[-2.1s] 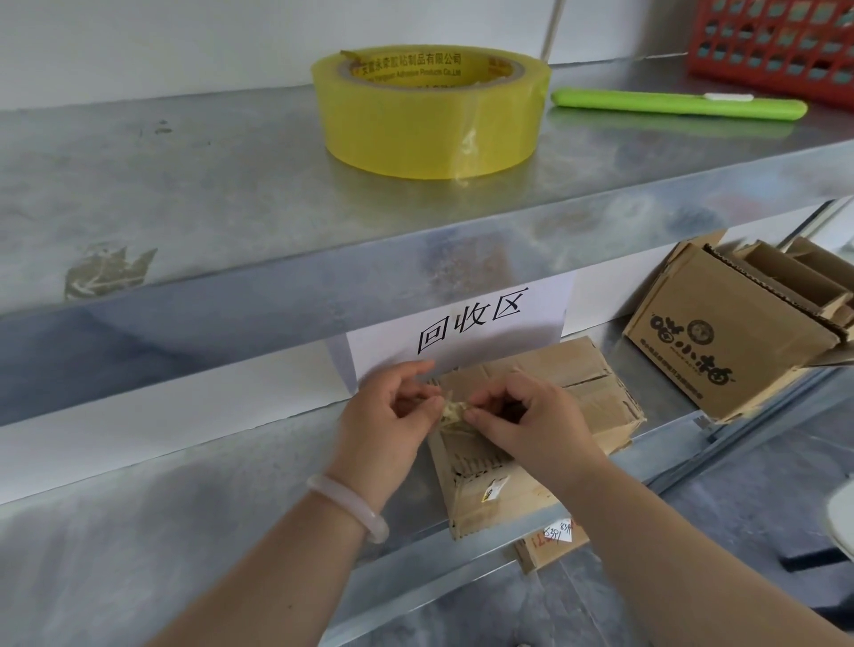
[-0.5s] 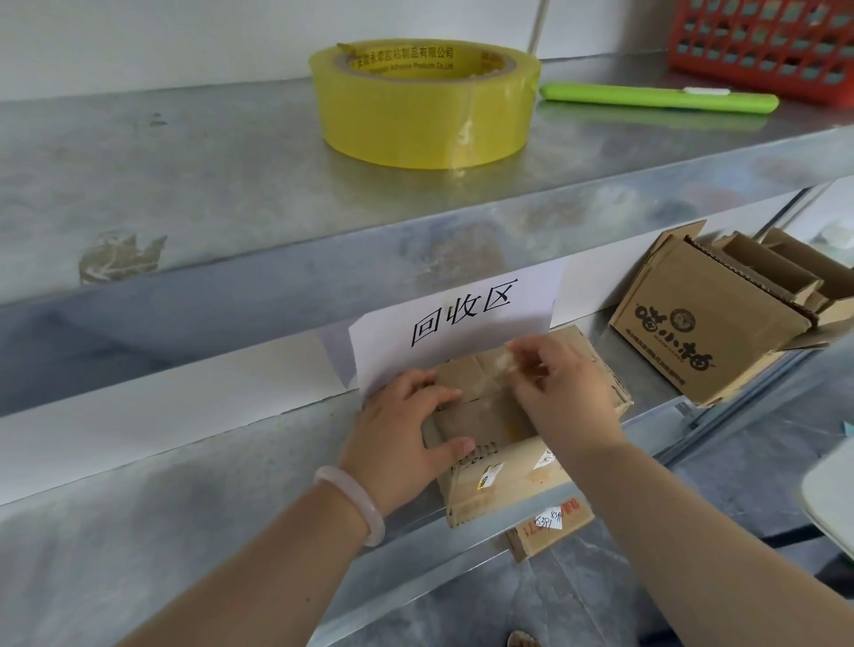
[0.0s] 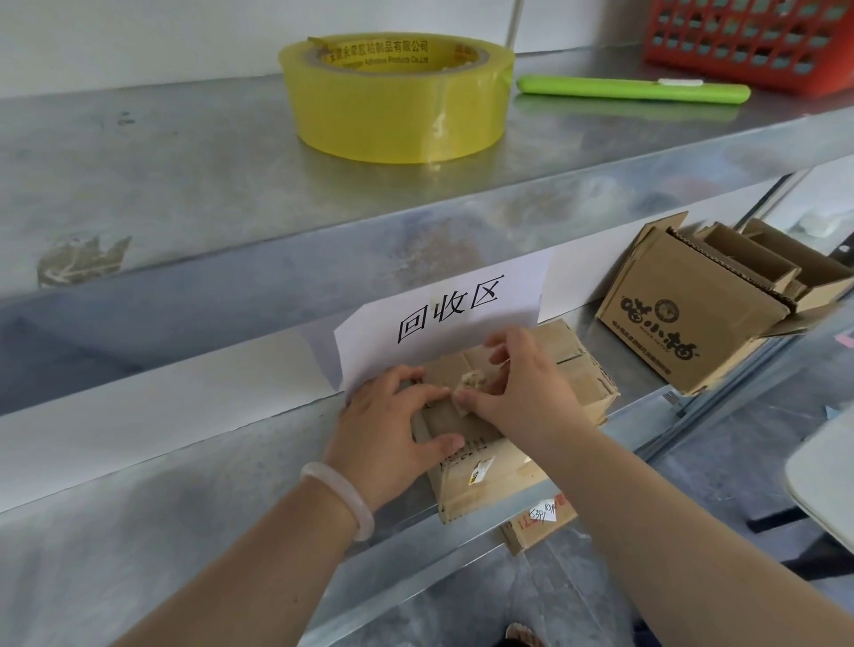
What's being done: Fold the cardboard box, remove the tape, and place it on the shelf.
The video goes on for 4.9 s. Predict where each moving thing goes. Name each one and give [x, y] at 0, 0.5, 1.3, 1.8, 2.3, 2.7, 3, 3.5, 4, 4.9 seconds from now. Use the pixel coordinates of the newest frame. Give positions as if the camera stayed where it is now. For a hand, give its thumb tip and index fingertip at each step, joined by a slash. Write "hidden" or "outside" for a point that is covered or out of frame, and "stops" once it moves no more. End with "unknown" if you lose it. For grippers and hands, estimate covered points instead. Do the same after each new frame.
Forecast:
small cardboard box with white stickers: [510, 430] [507, 425] [509, 425] [508, 417] [513, 419] [522, 409] [529, 404] [548, 396] [562, 394] [573, 392]
crumpled wad of tape: [470, 386] [481, 380] [496, 386] [518, 371] [520, 377] [595, 345] [594, 340] [615, 341] [600, 349] [610, 362]
left hand: [464, 437]/[448, 384] [474, 417]/[453, 367] [476, 417]/[454, 362] [479, 414]/[457, 358] [507, 415]/[480, 376] [509, 413]/[481, 376] [521, 404]/[485, 376] [563, 388]/[532, 342] [563, 391]/[529, 349] [548, 396]/[525, 351]
right hand: [456, 391]/[478, 347] [480, 380]/[494, 369] [489, 387]/[506, 378] [511, 368]/[507, 362] [508, 380]/[517, 363] [587, 353]/[582, 346] [577, 341]/[566, 317] [598, 346]/[608, 344] [598, 347]/[587, 341] [597, 359]/[599, 354]

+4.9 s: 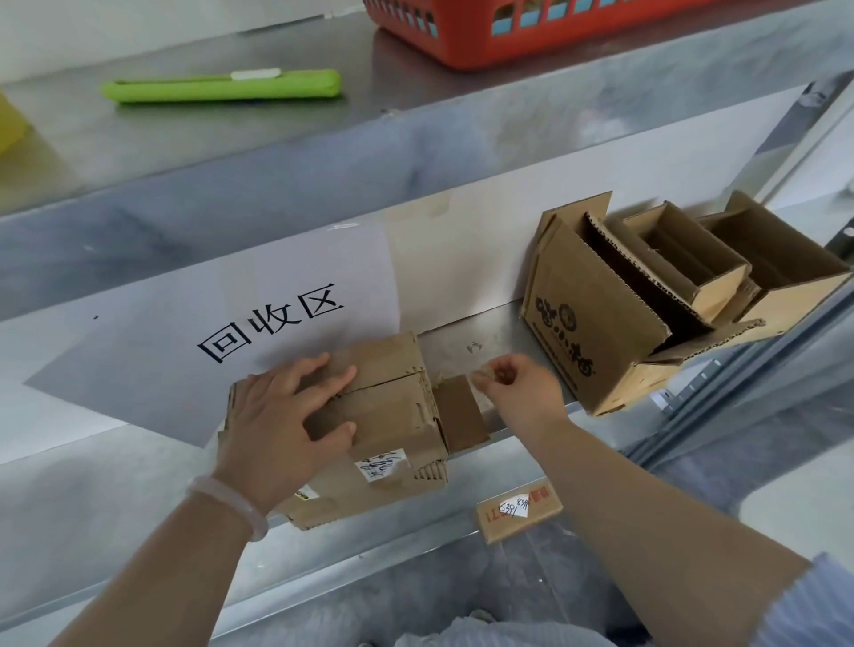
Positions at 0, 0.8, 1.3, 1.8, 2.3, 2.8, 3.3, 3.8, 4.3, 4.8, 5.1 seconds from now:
small cardboard box with white stickers: [354, 427] [346, 432] [351, 429] [335, 430] [338, 434] [342, 423] [342, 426] [326, 430] [314, 448] [343, 458] [357, 454]
crumpled wad of tape: [486, 378] [504, 355] [479, 349] stops
left hand: [350, 425]/[354, 368] [350, 422]/[342, 365] [350, 420]/[342, 363] [278, 415]/[243, 385] [217, 429]/[234, 406] [313, 428]/[254, 374] [191, 440]/[210, 428] [79, 461]/[186, 423] [137, 448]/[157, 426] [274, 487]/[248, 435] [304, 481]/[251, 440]
right hand: [474, 372]/[485, 366] [502, 350]/[504, 343] [502, 338]/[510, 335] [410, 359]/[411, 367] [394, 397]/[403, 334] [365, 413]/[399, 331] [455, 341]/[442, 337] [461, 320]/[421, 346] [433, 316]/[406, 335] [394, 424]/[404, 362] [396, 417]/[411, 381]

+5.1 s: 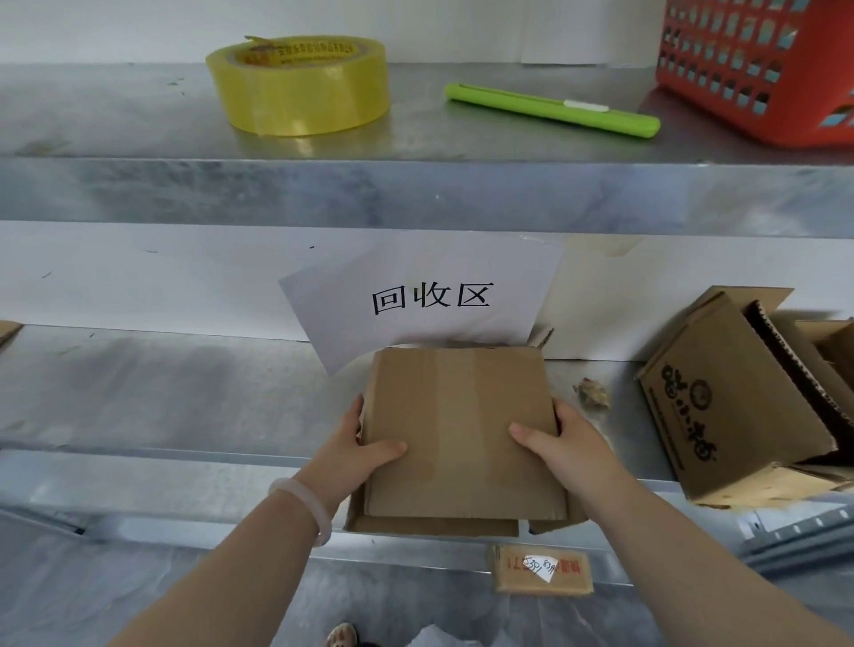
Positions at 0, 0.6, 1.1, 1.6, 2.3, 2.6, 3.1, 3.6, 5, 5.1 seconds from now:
small cardboard box with white stickers: [460, 438] [470, 448] [482, 471] [486, 479] [467, 468] [448, 450] [433, 440] [418, 472] outside outside
left hand: [415, 440]/[372, 389] [413, 448]/[363, 390] [396, 404]/[409, 417] [412, 414]/[412, 435] [398, 430]/[394, 391] [425, 463]/[415, 412] [419, 456]/[411, 409] [365, 490]/[329, 443] outside outside
right hand: [508, 419]/[526, 395] [543, 462]/[551, 420] [567, 497]/[554, 444] [572, 494]/[558, 445] [545, 470]/[562, 434] [498, 459]/[523, 405] [488, 455]/[518, 405] [472, 483]/[506, 418] outside outside

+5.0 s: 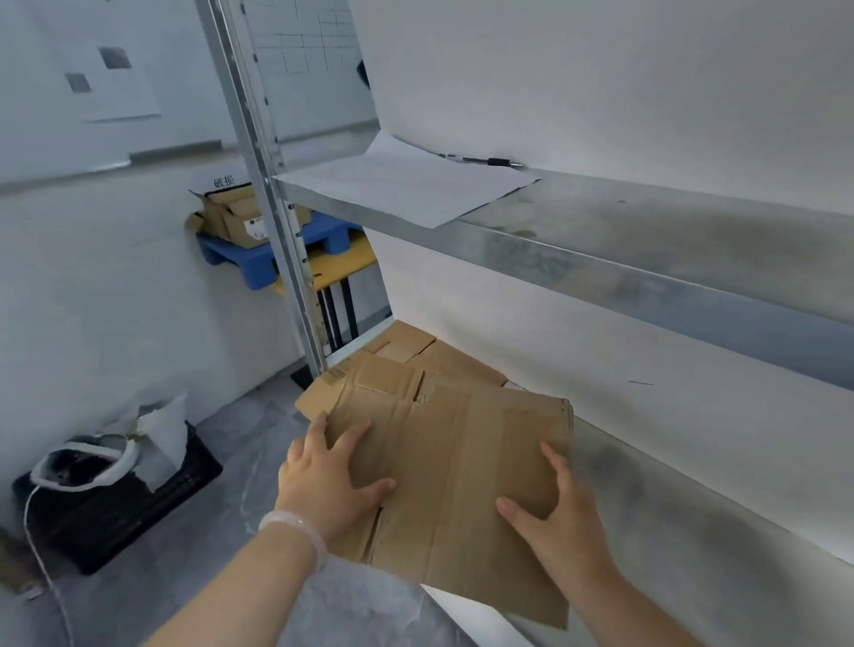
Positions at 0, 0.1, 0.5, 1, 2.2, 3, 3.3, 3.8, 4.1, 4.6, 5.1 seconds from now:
small cardboard box with white stickers: [447, 480] [431, 452] [410, 388] [394, 370] [394, 354] hidden hidden hidden hidden hidden hidden
left hand: [396, 473]/[364, 414] [387, 448]/[362, 396] [376, 386]/[368, 348] [381, 379]/[387, 348] [549, 501]/[590, 478] unknown
right hand: [497, 501]/[542, 440] [482, 477]/[524, 423] [443, 427]/[491, 388] [423, 408]/[475, 390] [570, 539]/[657, 548] unknown

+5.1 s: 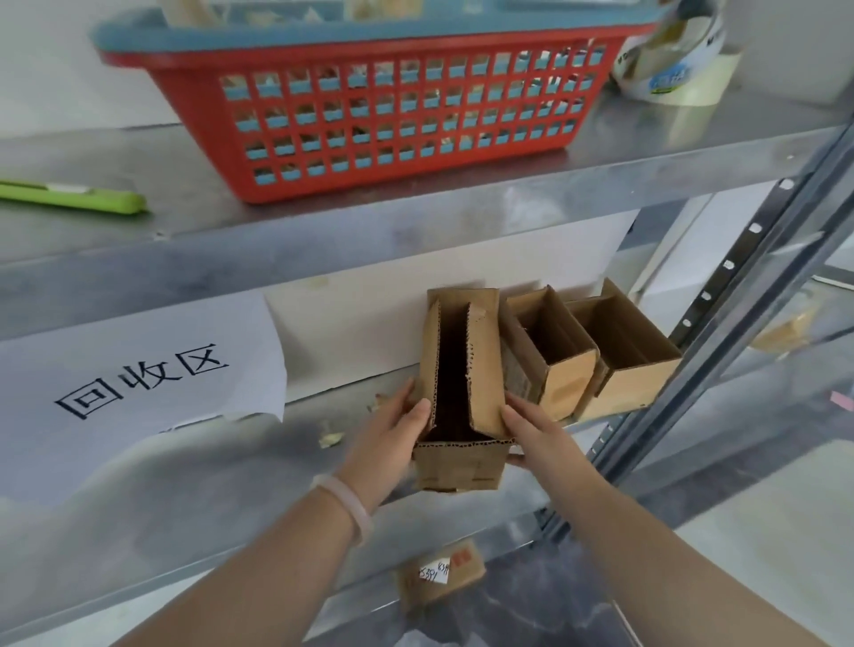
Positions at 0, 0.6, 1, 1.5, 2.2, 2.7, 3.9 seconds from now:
cardboard box with black logo and shipping label: [462, 387] [434, 370] [420, 374] [417, 384] [441, 399] [389, 414] [246, 444]
left hand: [429, 399]/[430, 375] [469, 411]/[407, 358] [445, 415]/[380, 358] [430, 429]/[374, 373] [347, 347]/[313, 312] [341, 392]/[327, 331] [128, 505]/[107, 495]
right hand: [499, 402]/[501, 386] [474, 408]/[472, 367] [454, 416]/[440, 378] [464, 408]/[463, 357] [475, 425]/[488, 337] [427, 463]/[406, 360] [214, 507]/[179, 450]

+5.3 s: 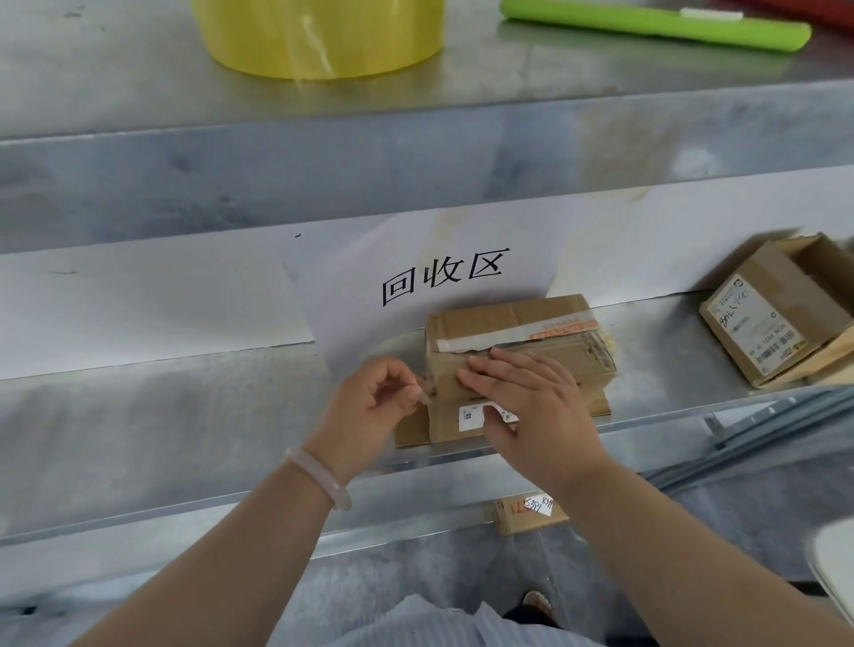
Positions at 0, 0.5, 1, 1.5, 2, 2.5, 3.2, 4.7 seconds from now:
strip of clear tape: [426, 396] [421, 340] [433, 370] [419, 360] [433, 346] [430, 349] [423, 348] [418, 332]
left hand: [418, 389]/[414, 390] [413, 335]/[414, 335] [435, 375]/[437, 368] [401, 349]/[407, 357] [428, 349]/[431, 341] [423, 351]/[428, 348] [413, 341]/[417, 345] [402, 321]/[409, 319]
right hand: [488, 402]/[464, 371] [488, 401]/[463, 372] [483, 395]/[463, 374] [466, 379]/[462, 347] [468, 381]/[465, 356] [465, 367]/[469, 332] [466, 373]/[460, 328] [468, 380]/[462, 337]

